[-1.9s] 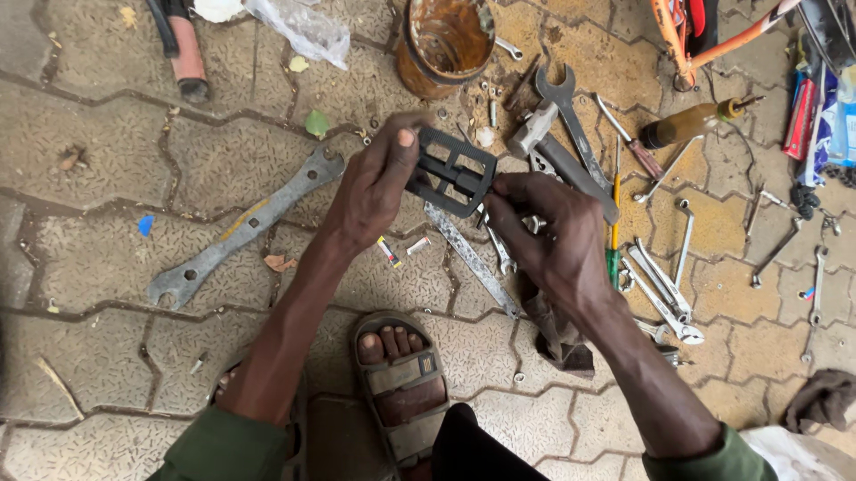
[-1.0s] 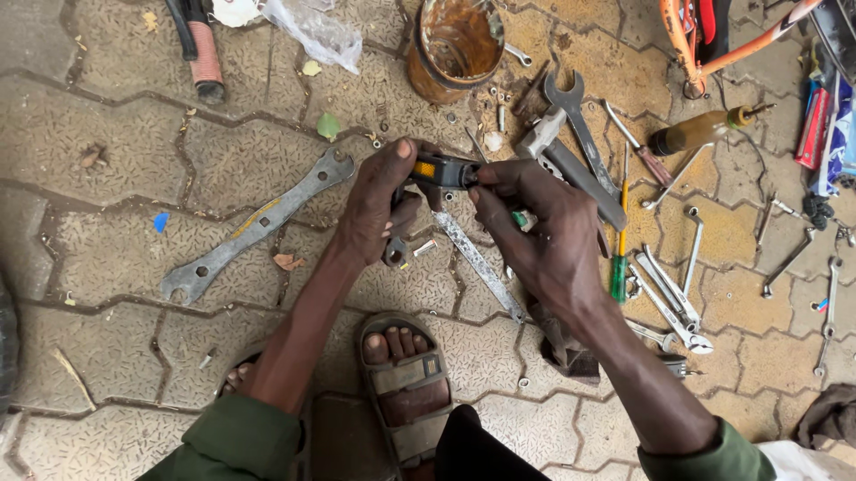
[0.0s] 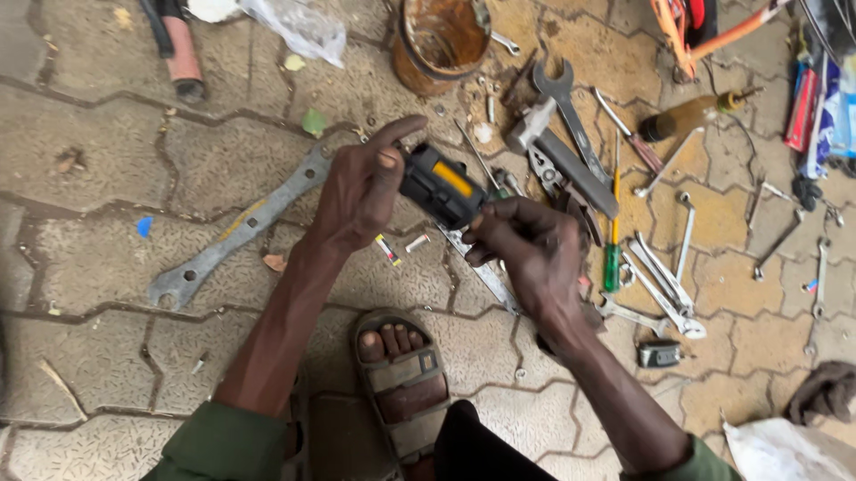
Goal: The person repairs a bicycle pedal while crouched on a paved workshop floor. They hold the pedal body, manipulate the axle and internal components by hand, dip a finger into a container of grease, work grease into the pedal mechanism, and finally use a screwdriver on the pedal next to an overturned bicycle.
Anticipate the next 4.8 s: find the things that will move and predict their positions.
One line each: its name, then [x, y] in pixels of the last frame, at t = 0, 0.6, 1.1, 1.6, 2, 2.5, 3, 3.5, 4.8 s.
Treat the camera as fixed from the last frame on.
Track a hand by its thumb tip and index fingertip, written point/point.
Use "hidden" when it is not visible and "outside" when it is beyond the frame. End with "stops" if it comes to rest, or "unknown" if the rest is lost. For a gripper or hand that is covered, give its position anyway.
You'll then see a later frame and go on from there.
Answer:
black bicycle pedal with crank arm: [440, 186] [432, 189] [447, 237] [429, 221] [369, 177] [385, 187] [414, 190] [422, 189] [432, 196]
green-handled screwdriver: [490, 175] [490, 175] [490, 175] [490, 175] [490, 175] [491, 182] [518, 245] [514, 246] [558, 245]
dark brown rag: [580, 301] [580, 301] [580, 301] [580, 301] [566, 305] [599, 302] stops
left hand: [390, 148]/[422, 121] [318, 137]/[418, 147] [391, 133]/[444, 172] [428, 155]/[437, 173] [346, 121]/[365, 132] [358, 106]/[370, 126] [384, 107]/[401, 125] [391, 116]/[407, 129] [408, 120]/[405, 144]
right hand: [486, 222]/[481, 219] [483, 226]/[483, 220] [502, 287]/[488, 259] [478, 254]/[480, 207] [552, 261]/[557, 246] [504, 215]/[516, 200] [520, 246]/[541, 230] [485, 245]/[506, 227] [487, 226]/[511, 216]

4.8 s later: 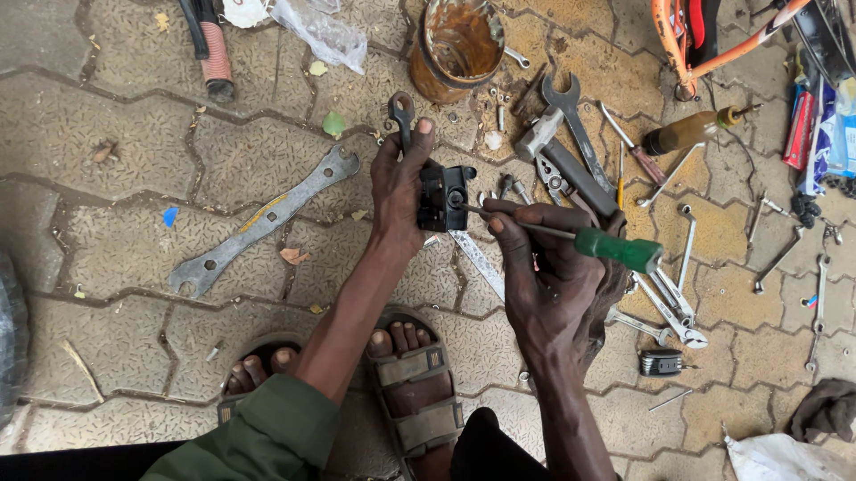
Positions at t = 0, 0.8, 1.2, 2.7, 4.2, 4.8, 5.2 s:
black bicycle pedal with crank arm: [444, 198] [444, 201] [446, 205] [450, 206] [457, 207] [490, 171] [581, 168]
green-handled screwdriver: [568, 237] [579, 230] [575, 227] [571, 228] [570, 237] [682, 209] outside
left hand: [424, 124]/[419, 147] [433, 128]/[425, 147] [438, 131]/[430, 147] [440, 134]/[431, 148] [448, 139]/[438, 149] [477, 73]/[474, 90] [574, 42]/[558, 76]
right hand: [498, 224]/[521, 215] [512, 217]/[535, 208] [504, 216]/[525, 207] [500, 214]/[524, 213] [506, 212]/[532, 215] [631, 185]/[617, 184] [819, 233]/[852, 200]

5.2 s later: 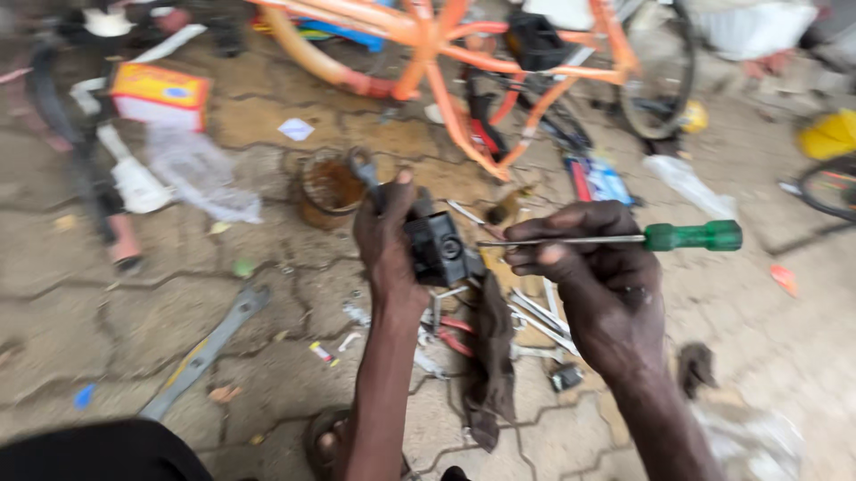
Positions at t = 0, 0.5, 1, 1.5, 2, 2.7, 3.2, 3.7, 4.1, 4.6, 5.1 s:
black bicycle pedal with crank arm: [436, 249] [451, 257] [468, 200] [489, 123] [492, 137] [493, 130] [482, 131] [483, 134] [470, 129] [465, 135] [459, 131]
green-handled screwdriver: [618, 239] [725, 187] [740, 140] [711, 220] [671, 262] [707, 231] [678, 251] [689, 249] [670, 252] [646, 260] [651, 240]
left hand: [403, 178]/[402, 197] [425, 193]/[420, 203] [441, 105]/[440, 115] [507, 13]/[498, 34] [515, 20]/[499, 52] [512, 21]/[487, 47] [505, 11]/[471, 41] [505, 18]/[474, 47] [490, 13]/[456, 42] [492, 13]/[460, 37] [478, 18]/[443, 48]
right hand: [551, 249]/[556, 229] [658, 242]/[648, 225] [597, 164]/[629, 145] [590, 179]/[625, 163] [561, 196]/[592, 180] [587, 168]/[610, 175] [568, 176]/[601, 174] [571, 175]/[598, 187] [559, 181]/[596, 184] [542, 179]/[571, 179] [559, 176]/[579, 172]

